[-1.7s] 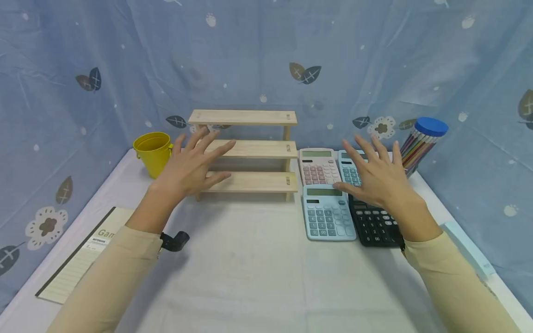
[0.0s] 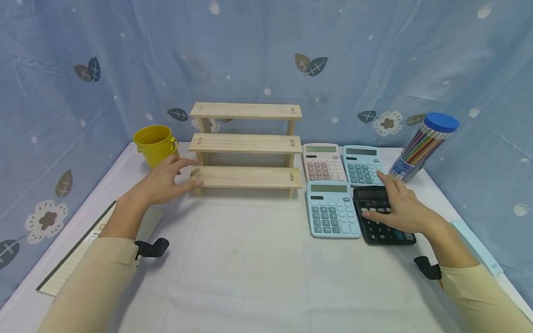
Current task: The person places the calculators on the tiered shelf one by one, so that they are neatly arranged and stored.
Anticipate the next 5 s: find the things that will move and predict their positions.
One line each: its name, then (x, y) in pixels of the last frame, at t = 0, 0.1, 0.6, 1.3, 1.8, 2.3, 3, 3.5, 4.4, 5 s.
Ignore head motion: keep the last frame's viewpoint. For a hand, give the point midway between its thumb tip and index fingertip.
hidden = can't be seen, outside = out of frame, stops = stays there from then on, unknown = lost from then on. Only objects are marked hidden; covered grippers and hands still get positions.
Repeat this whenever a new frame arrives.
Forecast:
black calculator: (383, 216) (383, 216) (385, 216) (387, 212) (384, 199) (366, 179) (330, 153) (299, 132) (265, 112) (258, 109)
right hand: (373, 193) (374, 195) (376, 202) (384, 197) (387, 183) (370, 165) (332, 138) (300, 117) (261, 100) (248, 105)

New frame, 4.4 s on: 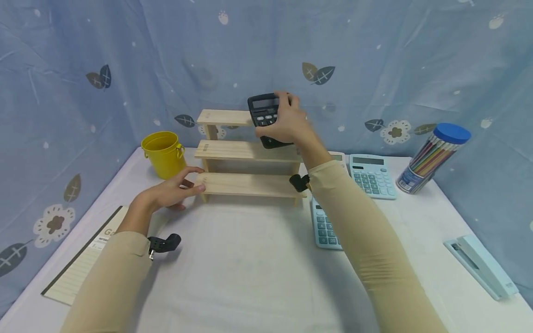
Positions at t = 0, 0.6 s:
right hand: (267, 108) (254, 112)

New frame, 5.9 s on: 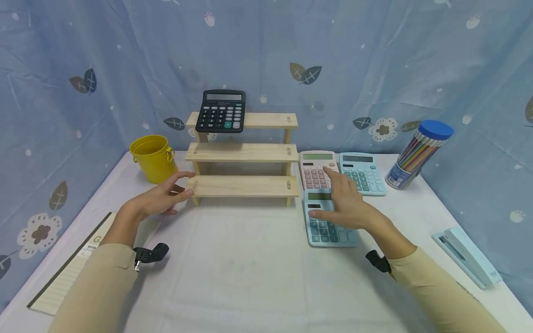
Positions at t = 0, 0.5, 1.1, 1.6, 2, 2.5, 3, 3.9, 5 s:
light blue calculator: (330, 218) (330, 218) (341, 220) (344, 215) (348, 197) (347, 180) (340, 170) (322, 143) (300, 124)
right hand: (319, 191) (315, 203) (330, 213) (340, 210) (351, 190) (356, 174) (350, 164) (330, 135) (304, 116)

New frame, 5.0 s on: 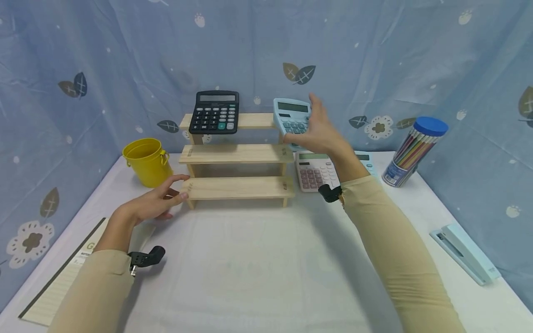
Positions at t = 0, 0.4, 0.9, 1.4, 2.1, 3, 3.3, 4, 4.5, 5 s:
light blue calculator: (295, 123) (287, 117) (278, 116) (273, 114) (263, 112) stops
right hand: (298, 115) (289, 111) (279, 111) (272, 110) (271, 109) (270, 110) (271, 111) (286, 110) (306, 123) (327, 137)

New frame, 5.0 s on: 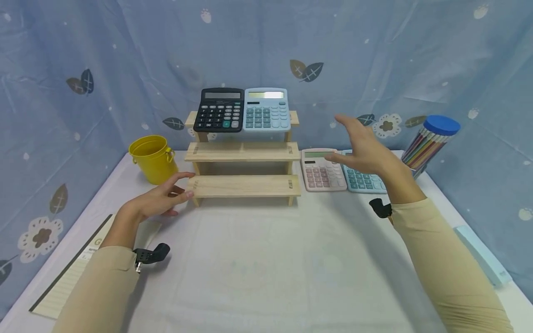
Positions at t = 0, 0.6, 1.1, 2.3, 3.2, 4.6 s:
light blue calculator: (364, 176) (364, 176) (364, 176) (366, 172) (366, 175) (364, 160)
right hand: (333, 136) (347, 149) (354, 157) (361, 169) (366, 170) (368, 151)

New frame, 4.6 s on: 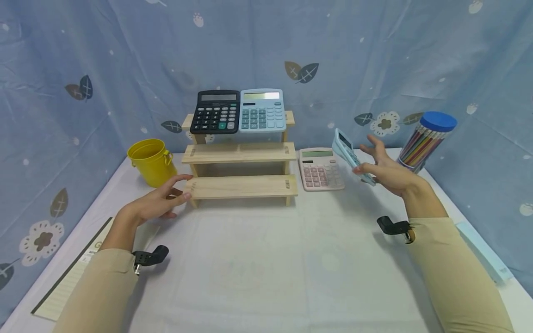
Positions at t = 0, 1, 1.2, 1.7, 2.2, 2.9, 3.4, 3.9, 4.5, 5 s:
light blue calculator: (352, 157) (325, 154) (316, 155) (294, 161) (273, 161) (252, 159) (234, 157) (228, 154) (217, 152) (211, 151)
right hand: (364, 150) (330, 150) (321, 153) (298, 160) (277, 159) (254, 158) (237, 157) (232, 156) (225, 154) (220, 156)

